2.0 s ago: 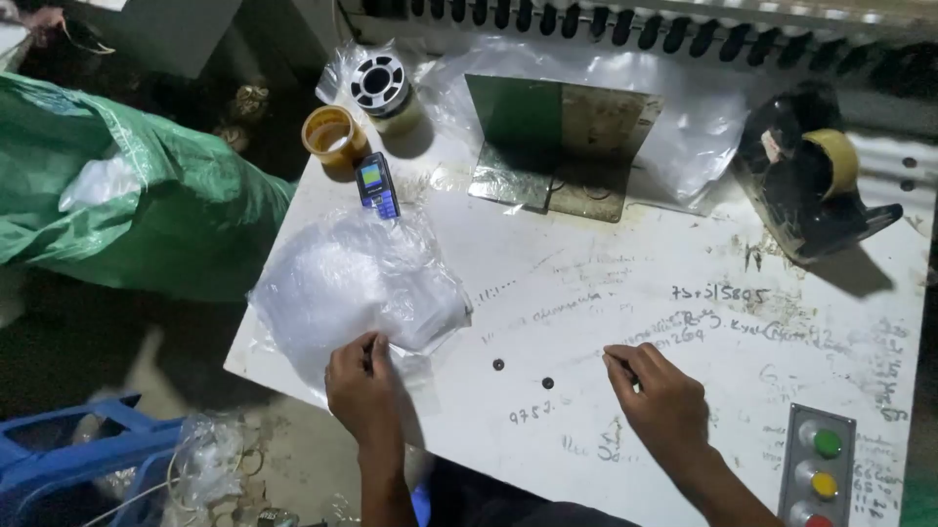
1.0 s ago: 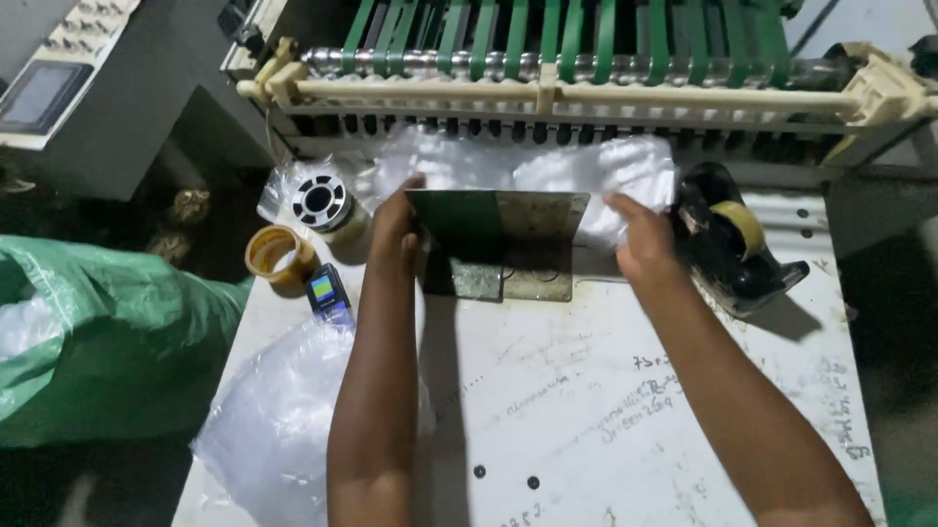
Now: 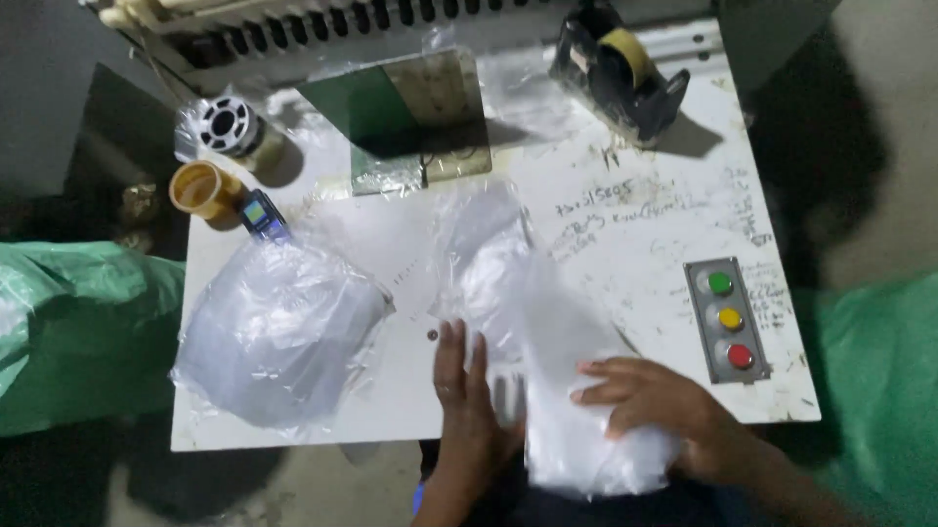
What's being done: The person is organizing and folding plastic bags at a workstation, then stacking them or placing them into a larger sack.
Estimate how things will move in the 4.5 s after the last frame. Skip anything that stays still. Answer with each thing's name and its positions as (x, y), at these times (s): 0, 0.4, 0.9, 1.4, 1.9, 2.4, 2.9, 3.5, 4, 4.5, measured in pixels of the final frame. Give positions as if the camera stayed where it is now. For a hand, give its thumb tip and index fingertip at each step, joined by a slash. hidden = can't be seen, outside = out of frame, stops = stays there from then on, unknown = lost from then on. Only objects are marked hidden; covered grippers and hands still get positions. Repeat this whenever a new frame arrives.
stack of clear plastic bags: (586, 392) (576, 482) (563, 448) (582, 460) (602, 425) (599, 434) (573, 461) (567, 443) (521, 442) (506, 437)
single clear wrapper bag: hidden hidden hidden hidden (292, 307) (332, 311) (367, 376) (372, 400) (462, 420) (476, 411)
left hand: (516, 382)/(479, 339) (552, 474)/(554, 510) (549, 452)/(552, 430) (531, 505)/(512, 451) (323, 320)/(309, 317) (363, 346)/(369, 354) (395, 395)/(394, 399) (416, 414)/(400, 437) (506, 427)/(490, 434) (480, 406)/(491, 422)
right hand: (664, 459)/(609, 440) outside/(560, 474) (572, 478)/(575, 408) (578, 462)/(570, 427) (595, 427)/(608, 407) (590, 427)/(615, 385) (576, 456)/(585, 417) (564, 451)/(586, 405) (530, 450)/(527, 421) (558, 457)/(510, 425)

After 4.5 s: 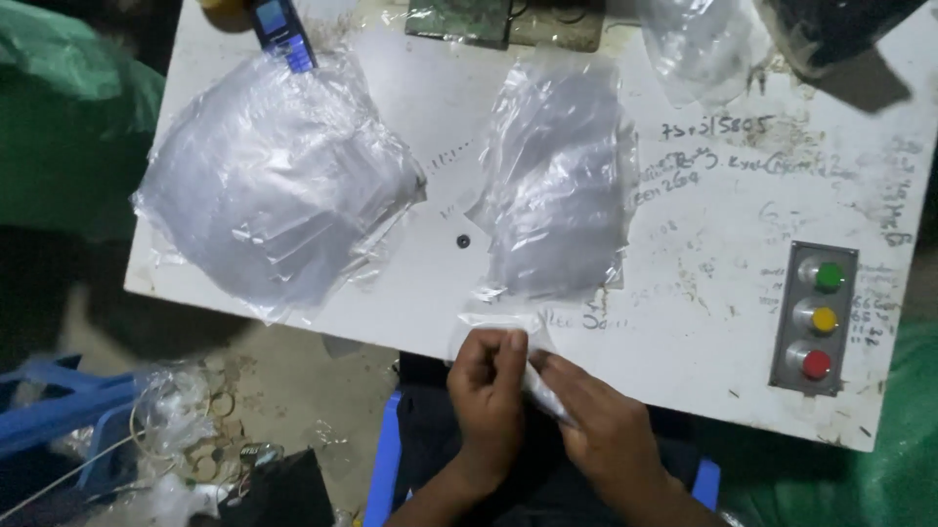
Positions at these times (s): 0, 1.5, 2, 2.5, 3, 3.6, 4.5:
stack of clear plastic bags: (539, 381) (657, 316) (657, 360) (678, 360) (726, 246) (708, 240) hidden
single clear wrapper bag: (501, 340) (658, 309) (657, 360) (678, 360) (726, 246) (708, 240) hidden
left hand: (514, 337)/(519, 357) (638, 303)/(646, 297) (651, 317)/(638, 304) (686, 335)/(674, 329) (731, 278)/(726, 293) (741, 286)/(738, 293) (527, 195)/(518, 191)
right hand: (577, 413)/(535, 365) (628, 413)/(636, 376) (670, 356)/(664, 310) (716, 339)/(719, 322) outside (776, 261)/(763, 297) unknown

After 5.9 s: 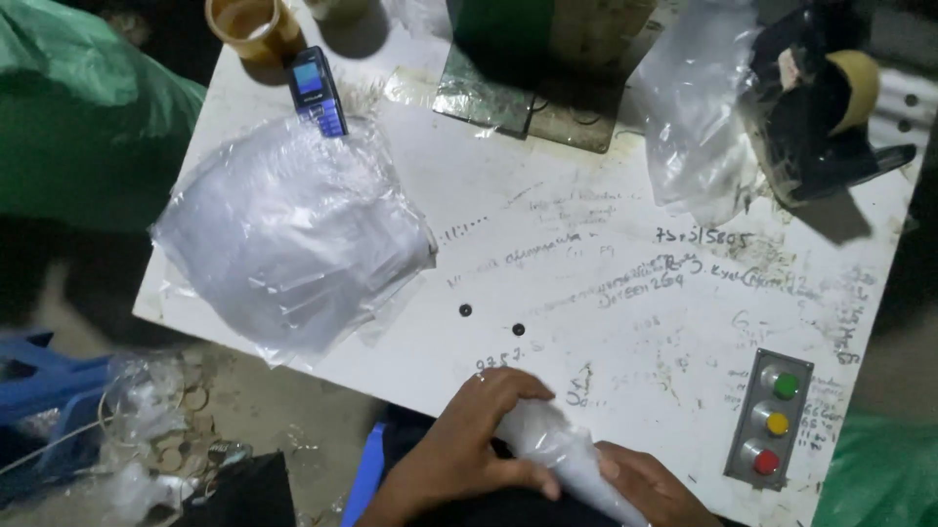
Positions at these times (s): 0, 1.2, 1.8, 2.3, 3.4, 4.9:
stack of clear plastic bags: (564, 457) (637, 362) (639, 372) (691, 394) (548, 387) (553, 361)
single clear wrapper bag: hidden hidden (342, 214) (513, 327) (492, 374) (543, 333)
left hand: (560, 472)/(556, 417) (326, 228)/(324, 235) (394, 256)/(351, 238) (462, 320)/(480, 346) (438, 378)/(433, 379) (573, 338)/(569, 340)
right hand: (598, 452)/(572, 446) (621, 371)/(627, 337) (622, 377)/(628, 348) (658, 402)/(639, 350) (544, 392)/(540, 377) (570, 385)/(557, 353)

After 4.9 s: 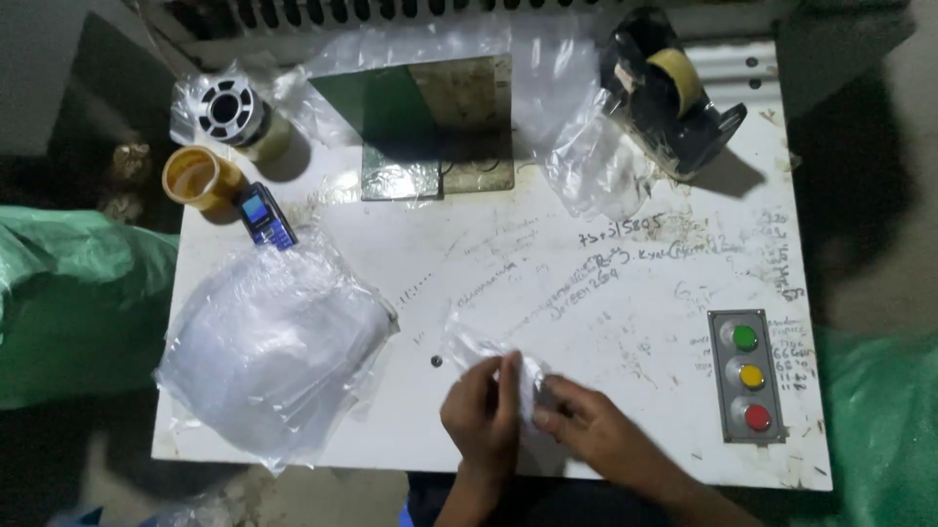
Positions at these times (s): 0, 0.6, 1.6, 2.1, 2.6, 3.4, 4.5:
stack of clear plastic bags: (520, 388) (541, 388) (515, 398) (532, 429) (533, 436) (486, 378) (574, 402)
single clear wrapper bag: (501, 366) (541, 384) (515, 395) (532, 429) (533, 436) (486, 378) (574, 402)
left hand: (519, 362)/(519, 365) (539, 416)/(535, 378) (498, 374)/(499, 372) (512, 402)/(501, 395) (512, 402)/(501, 402) (482, 399)/(480, 405) (545, 375)/(533, 376)
right hand: (543, 405)/(529, 380) (577, 366)/(569, 354) (535, 436)/(523, 391) (540, 406)/(529, 380) (537, 407)/(542, 397) (716, 80)/(724, 94) (577, 385)/(591, 397)

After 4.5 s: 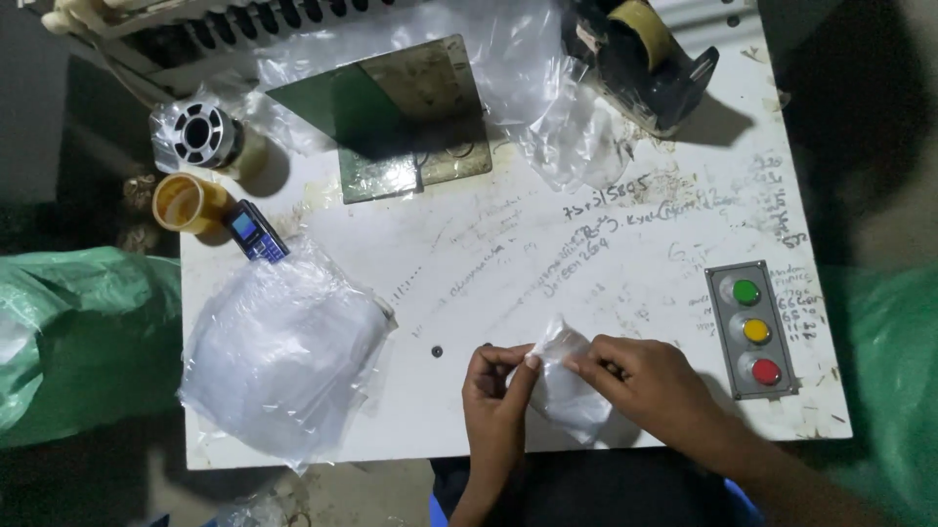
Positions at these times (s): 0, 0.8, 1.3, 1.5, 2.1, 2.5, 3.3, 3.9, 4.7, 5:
stack of clear plastic bags: (520, 66) (520, 66) (520, 66) (520, 66) (520, 66) (520, 66) (641, 174) (622, 375) (606, 450) (588, 379)
stack of clear plastic bags: (330, 62) (330, 62) (330, 62) (330, 62) (330, 62) (330, 62) (342, 187) (491, 302) (482, 310) (482, 310)
left hand: (535, 360)/(524, 362) (549, 348)/(543, 332) (564, 356)/(558, 341) (526, 354)/(525, 340) (474, 309)/(475, 298) (265, 126)/(304, 157) (350, 203)/(333, 188) (563, 396)/(499, 344) (590, 460)/(559, 420) (584, 401)/(567, 373)
right hand: (571, 366)/(589, 376) outside outside (910, 236)/(915, 222) (572, 231)/(566, 217) (589, 60)/(596, 74) (650, 187)/(691, 158) (678, 411)/(653, 415) (634, 466)/(601, 441) (617, 400)/(617, 367)

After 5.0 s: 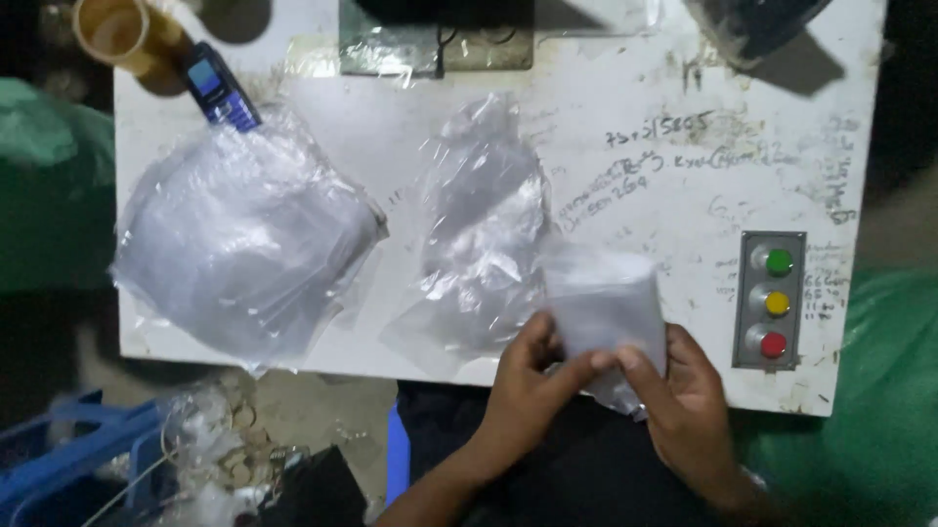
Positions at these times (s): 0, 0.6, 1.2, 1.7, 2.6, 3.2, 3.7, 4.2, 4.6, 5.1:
stack of clear plastic bags: (605, 319) (656, 293) (664, 292) (642, 295) (657, 328) (673, 265) (678, 253) (660, 273) (651, 345) (648, 338)
single clear wrapper bag: hidden hidden (303, 211) (315, 216) (654, 298) (665, 267) (672, 255) (656, 272) (646, 349) (644, 343)
left hand: (595, 342)/(579, 310) (454, 507)/(490, 481) (323, 256)/(311, 267) (323, 229)/(329, 233) (663, 262)/(651, 277) (795, 313)/(752, 314) (681, 291)/(688, 240) (633, 261)/(647, 241) (641, 306)/(638, 288) (620, 294)/(618, 298)
right hand: (630, 345)/(631, 311) (648, 289)/(651, 261) (652, 294)/(659, 275) (643, 296)/(631, 284) (650, 341)/(630, 298) (690, 317)/(668, 316) (693, 281)/(703, 278) (629, 352)/(654, 312) (665, 328)/(666, 301) (664, 317)/(657, 292)

